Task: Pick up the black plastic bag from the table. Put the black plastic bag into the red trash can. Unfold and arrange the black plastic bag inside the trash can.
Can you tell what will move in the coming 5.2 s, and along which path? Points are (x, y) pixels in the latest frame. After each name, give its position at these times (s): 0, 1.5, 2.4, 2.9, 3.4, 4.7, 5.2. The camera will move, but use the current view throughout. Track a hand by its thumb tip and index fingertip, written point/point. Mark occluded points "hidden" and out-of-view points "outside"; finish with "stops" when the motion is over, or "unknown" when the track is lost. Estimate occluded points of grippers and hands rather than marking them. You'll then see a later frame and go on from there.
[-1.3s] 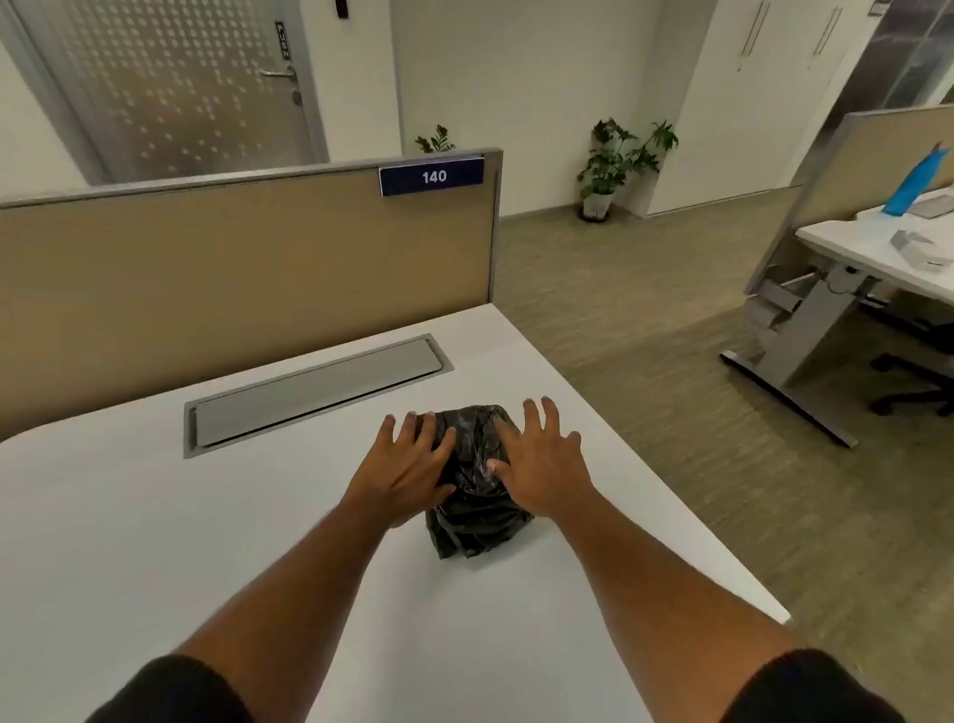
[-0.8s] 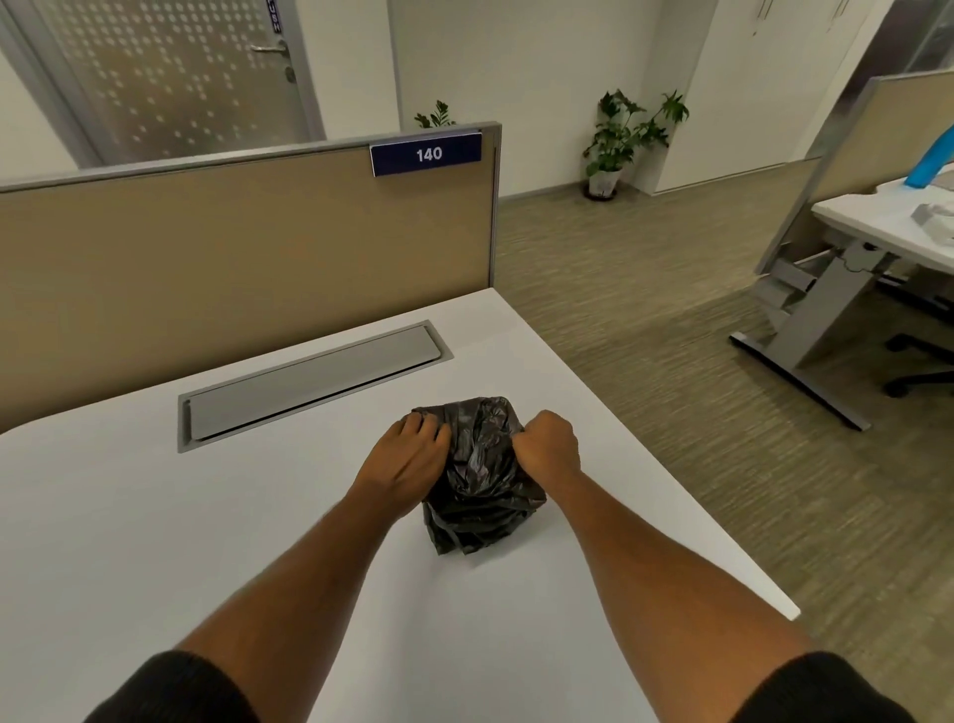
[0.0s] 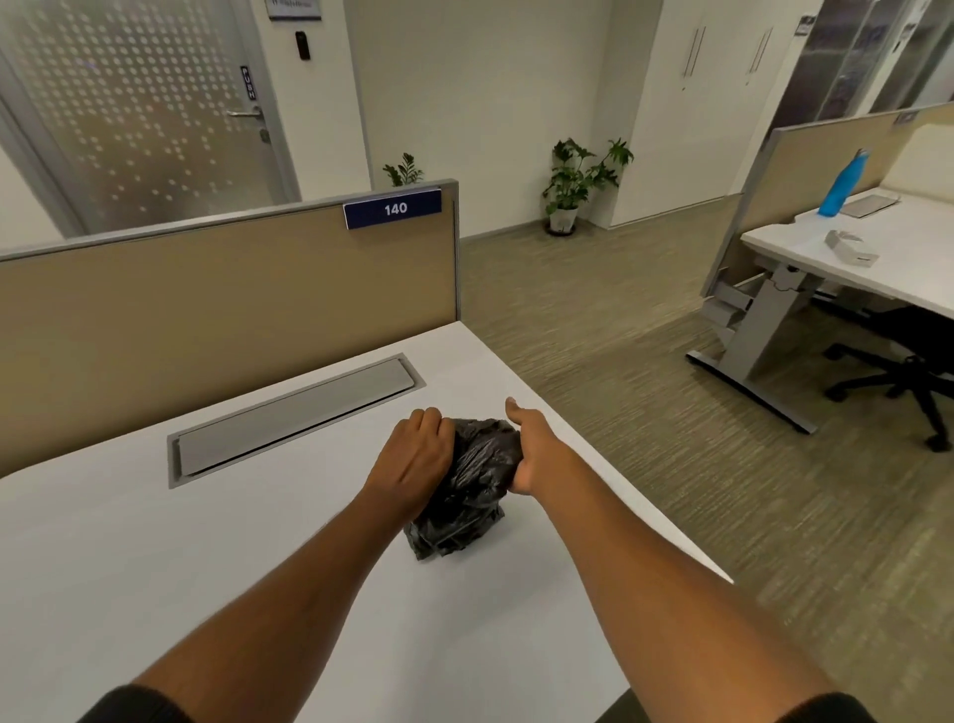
black plastic bag: (471, 471) outside outside outside outside outside outside
left hand: (431, 477)/(434, 449) outside outside outside outside outside outside
right hand: (498, 402)/(474, 436) outside outside outside outside outside outside

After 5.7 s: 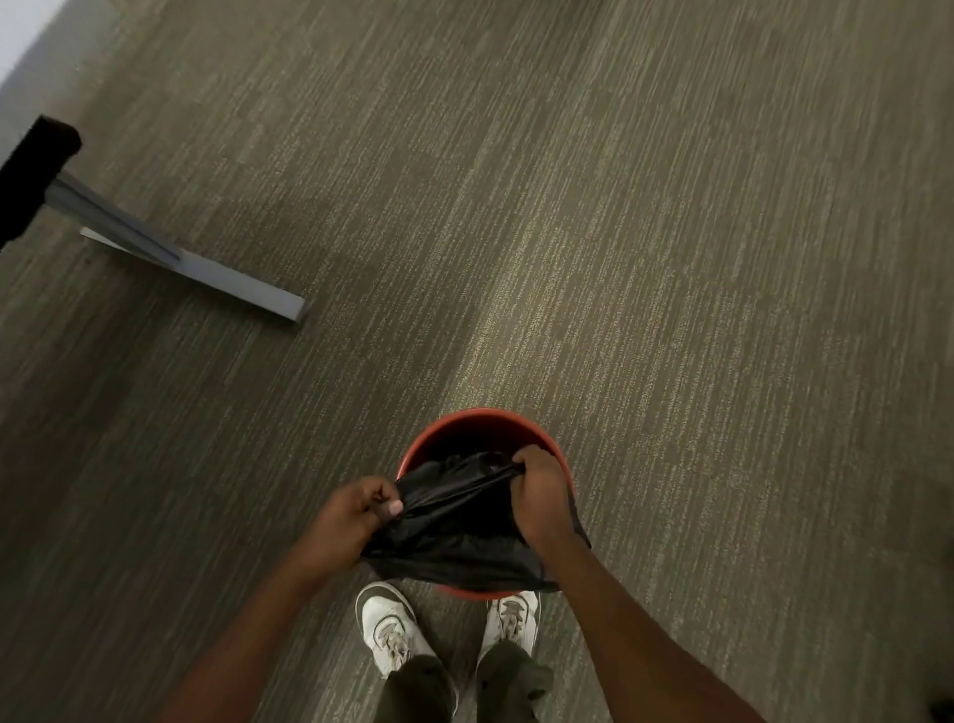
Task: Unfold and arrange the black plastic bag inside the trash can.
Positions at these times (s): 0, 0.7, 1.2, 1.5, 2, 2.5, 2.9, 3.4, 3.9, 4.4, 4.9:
black plastic bag: (465, 522) (499, 489) (494, 476) (489, 483) (494, 473) (492, 481) (483, 485) (479, 498) (477, 509) (477, 507) (481, 502)
left hand: (399, 506)/(396, 516) (411, 413)/(408, 424) (436, 399)/(433, 407) (421, 427)/(411, 433) (422, 427)/(372, 439) (409, 471)/(418, 472) (376, 488)/(394, 476) (400, 550)/(396, 527) (390, 548)/(395, 536) (388, 520)/(392, 522) (385, 505)/(393, 510)
right hand: (526, 477)/(512, 463) (525, 435)/(538, 437) (534, 402)/(548, 418) (540, 428)/(552, 440) (551, 455)/(599, 468) (587, 517)/(584, 523) (599, 541)/(587, 540) (539, 573)/(544, 562) (541, 590)/(531, 581) (561, 569)/(533, 568) (572, 562)/(544, 552)

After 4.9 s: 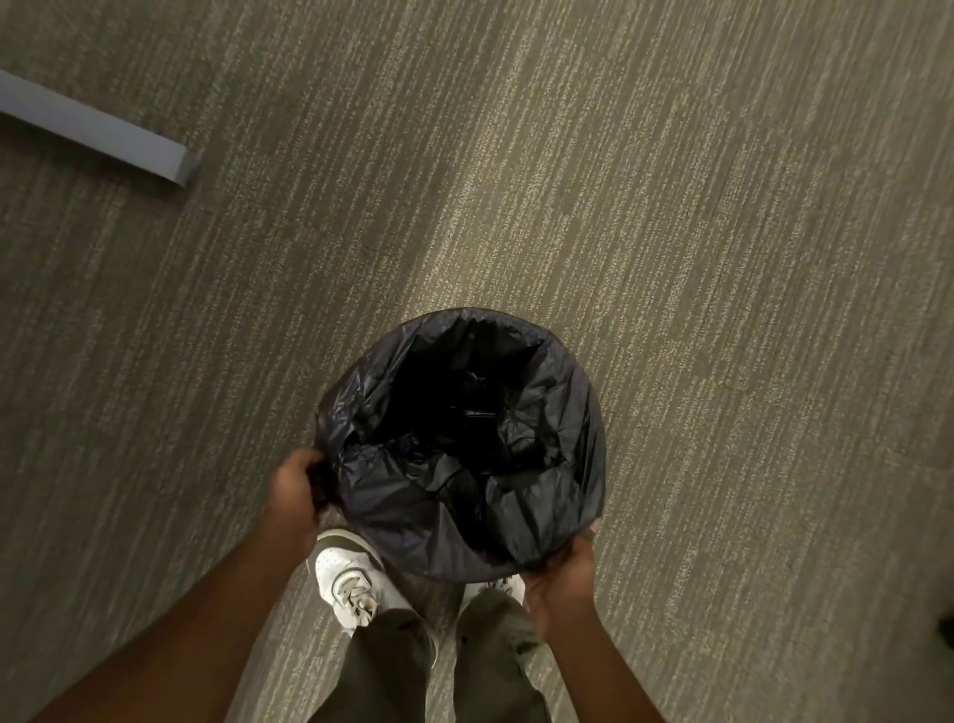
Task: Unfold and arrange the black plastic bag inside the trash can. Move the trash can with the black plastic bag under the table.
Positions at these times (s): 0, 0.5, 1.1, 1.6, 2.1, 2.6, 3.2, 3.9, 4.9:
black plastic bag: (462, 444) (469, 443) (469, 441) (470, 442) (473, 442) (466, 445) (472, 452) (275, 384) (57, 368)
red trash can: (465, 446) (465, 446) (465, 446) (467, 443) (463, 447) (446, 452) (462, 462) (216, 408) outside
left hand: (318, 456)/(329, 464) (351, 369)/(353, 391) (325, 341)/(342, 366) (349, 396)/(338, 388) (352, 400)/(345, 389) (359, 391)/(331, 373) (371, 505)/(354, 501) (165, 471)/(165, 464) (2, 479)/(8, 485)
right hand: (592, 522)/(550, 503) (600, 449)/(593, 447) (633, 428)/(649, 427) (510, 441)/(504, 451) (418, 457)/(432, 447) (480, 434)/(479, 428) (604, 469)/(590, 462) (401, 348)/(397, 351) (159, 284)/(171, 294)

